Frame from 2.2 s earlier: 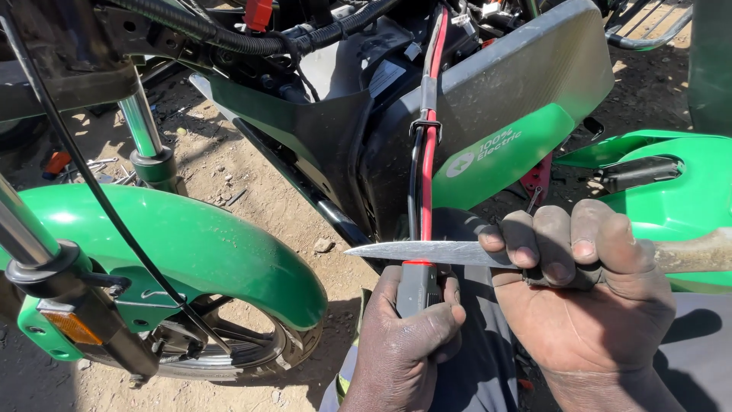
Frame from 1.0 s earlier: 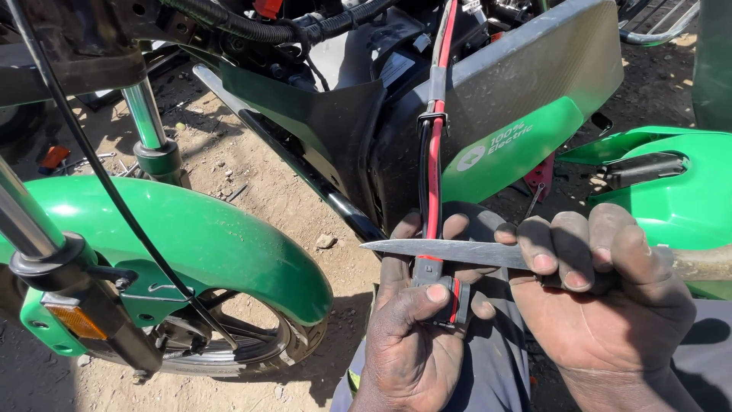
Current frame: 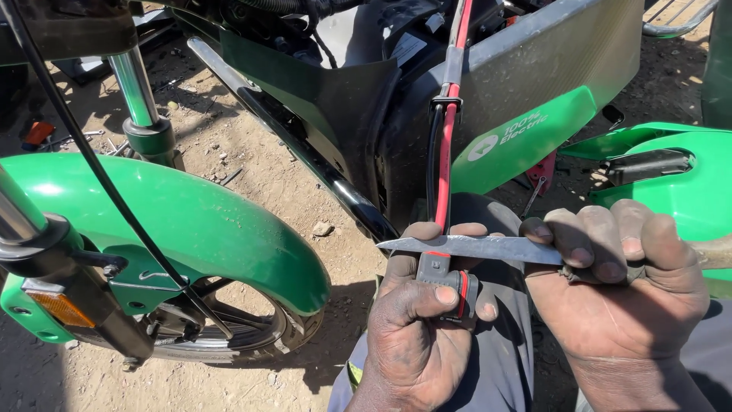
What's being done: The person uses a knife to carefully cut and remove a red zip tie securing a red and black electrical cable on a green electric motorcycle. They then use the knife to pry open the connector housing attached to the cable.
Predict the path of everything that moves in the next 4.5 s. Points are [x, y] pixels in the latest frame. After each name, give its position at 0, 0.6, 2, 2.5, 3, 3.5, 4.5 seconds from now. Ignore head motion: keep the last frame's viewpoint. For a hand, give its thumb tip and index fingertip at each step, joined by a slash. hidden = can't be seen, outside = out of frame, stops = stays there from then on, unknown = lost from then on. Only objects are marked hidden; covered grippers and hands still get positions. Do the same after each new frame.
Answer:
steel knife with wrapped handle: [509, 250] [464, 309] [429, 232] [429, 251] [425, 254] [453, 247] [496, 225]
black connector with red and black cable: [440, 279] [379, 278] [394, 256] [393, 256] [396, 262] [403, 258] [421, 262]
left hand: [452, 299]/[438, 235] [359, 236]/[386, 234] [407, 285]/[400, 214] [408, 277]/[403, 232] [409, 289]/[396, 245] [427, 292]/[418, 215] [463, 281]/[438, 215]
right hand: [662, 220]/[636, 262] [531, 286]/[479, 288] [450, 325]/[425, 224] [444, 257]/[428, 231] [457, 346]/[427, 253] [478, 277]/[482, 267] [509, 232]/[556, 264]

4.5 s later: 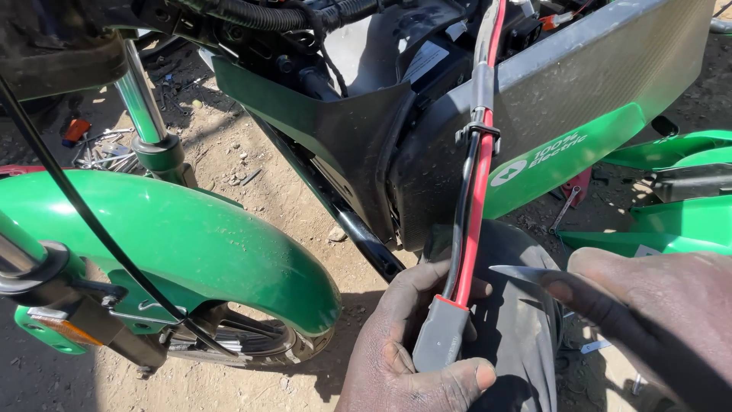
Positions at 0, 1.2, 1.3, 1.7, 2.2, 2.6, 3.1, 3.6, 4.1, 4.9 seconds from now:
steel knife with wrapped handle: [531, 275] [503, 305] [503, 305] [505, 322] [519, 301] [514, 304] [510, 309] [504, 315] [486, 310] [496, 318]
black connector with red and black cable: [441, 332] [471, 337] [473, 335] [473, 339] [479, 339] [454, 325] [461, 320] [476, 312] [456, 332] [452, 335]
left hand: [492, 368]/[463, 272] [511, 344]/[466, 303] [513, 338]/[463, 302] [507, 339]/[458, 304] [512, 354]/[456, 297] [482, 335]/[443, 284] [471, 332]/[449, 286] [473, 323]/[461, 289] [503, 359]/[465, 296] [491, 352]/[465, 306]
right hand: [546, 288]/[601, 328] [519, 312]/[564, 336] [528, 314]/[553, 338] [532, 341]/[523, 357] [534, 315]/[583, 328] [532, 313]/[584, 328] [536, 328]/[529, 341] [518, 324]/[577, 372] [525, 330]/[531, 342] [516, 323]/[506, 318]

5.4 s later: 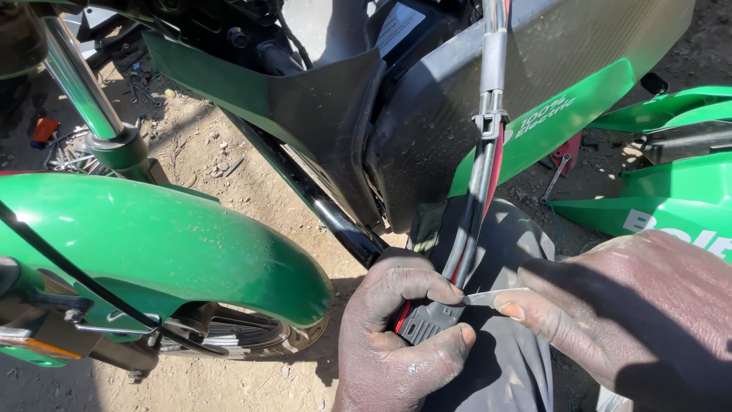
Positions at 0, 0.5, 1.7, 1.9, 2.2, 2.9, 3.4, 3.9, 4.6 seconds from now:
steel knife with wrapped handle: [487, 299] [506, 277] [468, 293] [457, 307] [479, 269] [447, 291] [461, 286] [474, 296] [477, 276]
black connector with red and black cable: [429, 320] [438, 312] [430, 318] [420, 324] [415, 313] [416, 328] [420, 324] [446, 307] [432, 320]
left hand: [471, 331]/[452, 299] [463, 332]/[433, 278] [466, 347]/[425, 276] [455, 345]/[422, 280] [417, 327]/[438, 279] [389, 296]/[441, 296] [397, 293]/[441, 283] [443, 303]/[463, 301] [440, 316]/[440, 271]
right hand: [499, 300]/[570, 322] [523, 281]/[586, 285] [486, 296]/[556, 311] [494, 327]/[465, 310] [495, 271]/[557, 284] [477, 310]/[475, 302] [486, 327]/[495, 302] [494, 301]/[543, 325] [498, 272]/[529, 265]

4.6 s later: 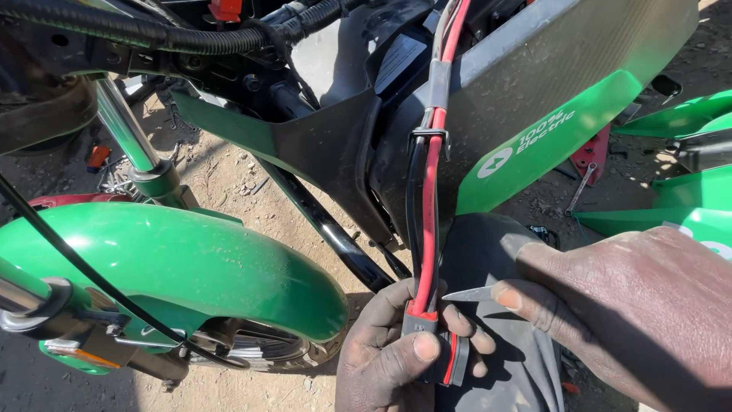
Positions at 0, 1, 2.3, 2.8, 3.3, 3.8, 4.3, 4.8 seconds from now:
steel knife with wrapped handle: [482, 294] [480, 307] [492, 312] [508, 305] [461, 313] [457, 318] [479, 309] [500, 309]
black connector with red and black cable: [432, 339] [426, 333] [433, 338] [418, 331] [422, 354] [420, 355] [438, 336] [448, 341]
left hand: [437, 336]/[443, 290] [456, 341]/[445, 292] [468, 345]/[447, 289] [455, 345]/[430, 293] [381, 317]/[430, 287] [389, 308]/[444, 284] [453, 353]/[471, 279] [481, 361]/[470, 281]
right hand: [501, 292]/[535, 283] [502, 314]/[550, 313] [507, 317]/[573, 333] [525, 306]/[602, 323] [490, 310]/[502, 326] [466, 313]/[535, 318] [500, 307]/[559, 326] [529, 308]/[599, 314]

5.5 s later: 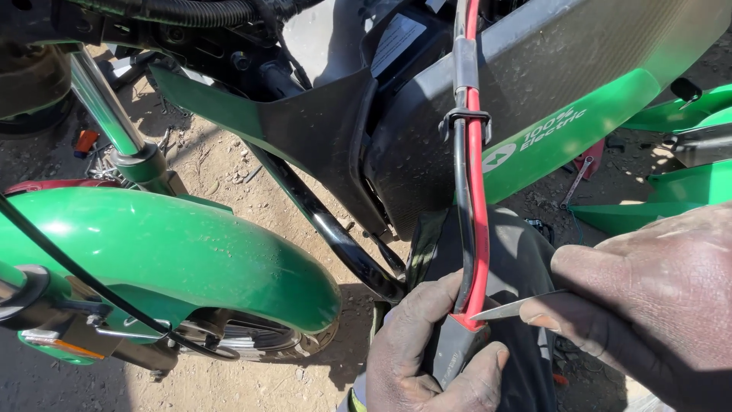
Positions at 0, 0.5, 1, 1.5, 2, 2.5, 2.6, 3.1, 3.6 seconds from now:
steel knife with wrapped handle: [510, 309] [508, 310] [528, 293] [499, 308] [492, 318] [492, 312] [490, 314] [486, 302] [508, 287]
black connector with red and black cable: [457, 344] [467, 345] [479, 337] [455, 329] [457, 333] [453, 334] [455, 333] [442, 328] [462, 346]
left hand: [497, 356]/[472, 273] [492, 354]/[462, 280] [506, 355]/[476, 284] [474, 320]/[446, 276] [475, 304]/[453, 283] [472, 321]/[453, 287] [476, 324]/[455, 286] [463, 355]/[450, 285] [499, 340]/[457, 291]
right hand: [522, 309]/[571, 312] [526, 310]/[604, 322] [546, 304]/[631, 320] [518, 311]/[554, 321] [522, 353]/[530, 340] [512, 329]/[544, 290] [511, 331]/[557, 305] [514, 308]/[529, 289] [525, 295]/[607, 306]

